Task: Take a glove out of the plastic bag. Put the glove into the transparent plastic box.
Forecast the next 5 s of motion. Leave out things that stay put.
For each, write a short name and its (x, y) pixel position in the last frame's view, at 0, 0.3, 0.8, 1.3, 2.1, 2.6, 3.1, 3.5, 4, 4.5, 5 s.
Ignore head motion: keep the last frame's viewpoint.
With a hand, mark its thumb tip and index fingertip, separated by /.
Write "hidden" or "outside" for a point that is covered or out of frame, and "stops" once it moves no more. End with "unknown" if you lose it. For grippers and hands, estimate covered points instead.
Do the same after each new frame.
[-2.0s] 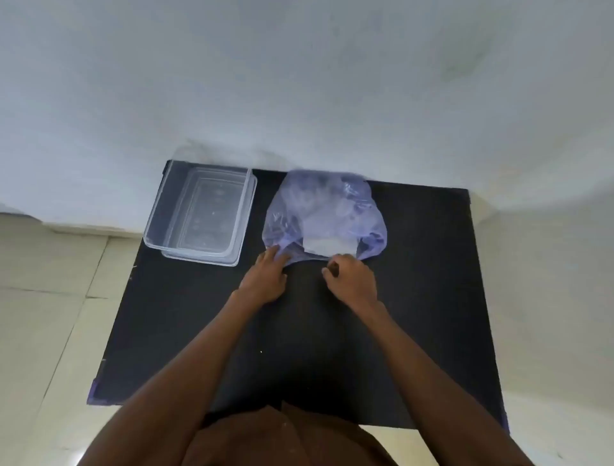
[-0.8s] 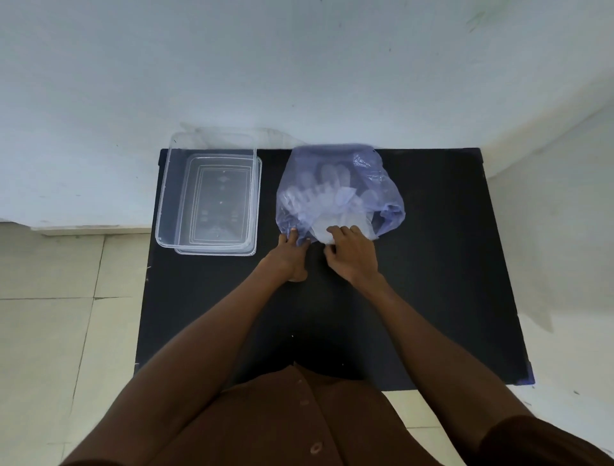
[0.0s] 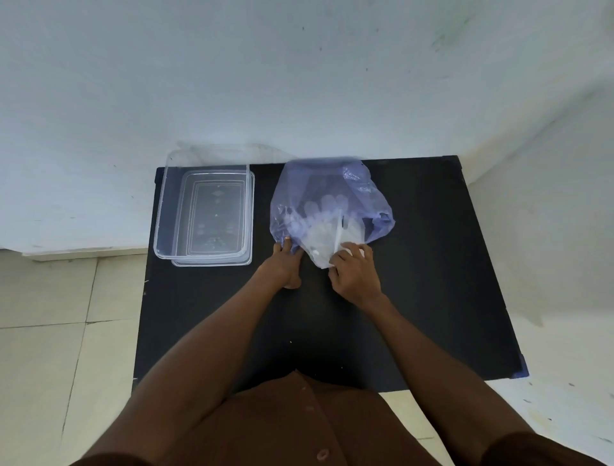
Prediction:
clear disposable plastic glove: (334, 235) (339, 247) (341, 270) (336, 296) (343, 297) (344, 298) (343, 297) (355, 294) (341, 282) (334, 285) (334, 310)
clear disposable plastic glove: (324, 229) (329, 240) (333, 260) (329, 282) (331, 288) (332, 292) (331, 295) (335, 303) (339, 308) stops
left hand: (291, 282)/(303, 242) (292, 282)/(302, 243) (285, 272)/(298, 243) (289, 285)/(295, 264) (288, 336)/(306, 310) (290, 337)/(308, 314) (299, 340)/(316, 319) (301, 335)/(317, 322) (312, 259)/(344, 274) (325, 288)/(331, 268) (315, 308)/(325, 283)
right hand: (338, 270)/(339, 272) (342, 283)/(343, 283) (340, 304)/(342, 304) (332, 335)/(334, 324) (316, 337)/(333, 326) (342, 318)/(344, 328) (351, 304)/(354, 311) (373, 288)/(371, 293) (353, 295)/(351, 294) (367, 288)/(368, 279) (356, 286)/(356, 265)

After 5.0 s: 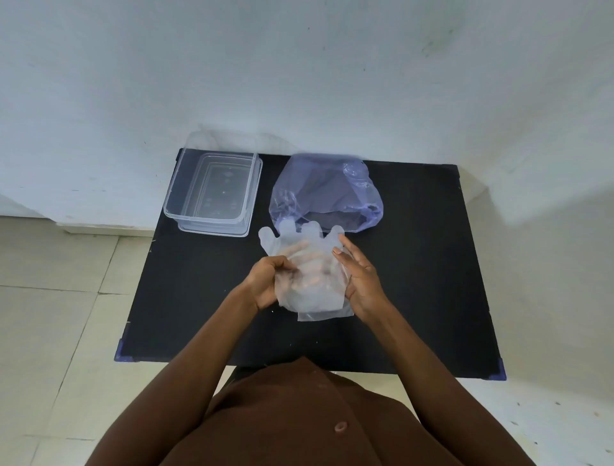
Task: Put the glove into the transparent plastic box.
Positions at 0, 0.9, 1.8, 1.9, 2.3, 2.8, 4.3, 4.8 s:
clear disposable plastic glove: (309, 271) (257, 230) (214, 180) (215, 181) (216, 187) (212, 185) (219, 189) (220, 195)
left hand: (294, 271)/(307, 252) (233, 208)/(233, 198) (188, 165)/(199, 170) (188, 166)/(199, 171) (198, 183)/(193, 174) (200, 198)/(209, 186) (202, 207)/(210, 194) (202, 206)/(209, 196)
right hand: (330, 249)/(336, 236) (271, 214)/(275, 195) (228, 177)/(232, 159) (227, 180)/(234, 162) (227, 190)/(245, 170) (219, 185)/(226, 165) (225, 202)/(244, 183) (222, 182)/(227, 167)

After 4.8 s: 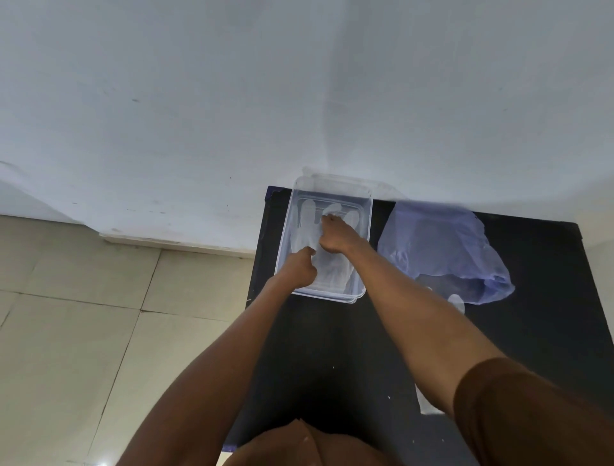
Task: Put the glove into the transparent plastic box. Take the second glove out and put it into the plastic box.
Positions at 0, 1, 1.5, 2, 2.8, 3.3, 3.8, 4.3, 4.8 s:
clear disposable plastic glove: (451, 307) (451, 307) (443, 361) (447, 363) (466, 379) (471, 391) (434, 352) (359, 253) (326, 239)
left hand: (308, 268)/(310, 251) (366, 277)/(367, 270) (412, 367)/(411, 362) (437, 402)/(428, 387) (465, 414)/(465, 369) (453, 375)/(447, 345) (419, 349)/(405, 308) (350, 260)/(338, 216) (318, 258)/(304, 219)
right hand: (326, 237)/(327, 217) (409, 285)/(404, 281) (480, 383)/(480, 384) (482, 394)/(487, 383) (487, 381)/(477, 359) (499, 393)/(485, 366) (454, 356)/(448, 323) (382, 252)/(381, 221) (337, 259)/(348, 229)

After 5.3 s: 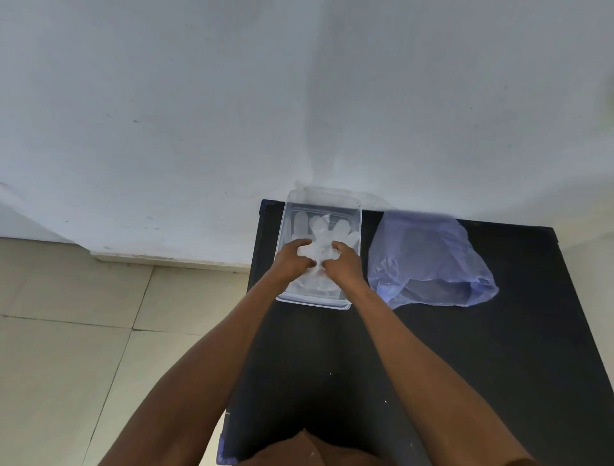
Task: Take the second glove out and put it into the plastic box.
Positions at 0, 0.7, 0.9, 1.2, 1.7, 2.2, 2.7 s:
clear disposable plastic glove: (319, 252) (322, 232) (318, 240) (317, 248) stops
left hand: (315, 264)/(309, 242) (304, 250)/(312, 223) (311, 256)/(302, 235) (314, 260)/(307, 245) (320, 260)/(313, 248) (304, 266)/(306, 244) (308, 261)/(299, 239)
right hand: (326, 264)/(333, 243) (330, 251)/(337, 223) (325, 258)/(332, 238) (323, 266)/(335, 245) (314, 263)/(333, 249) (325, 266)/(326, 247) (326, 266)/(331, 260)

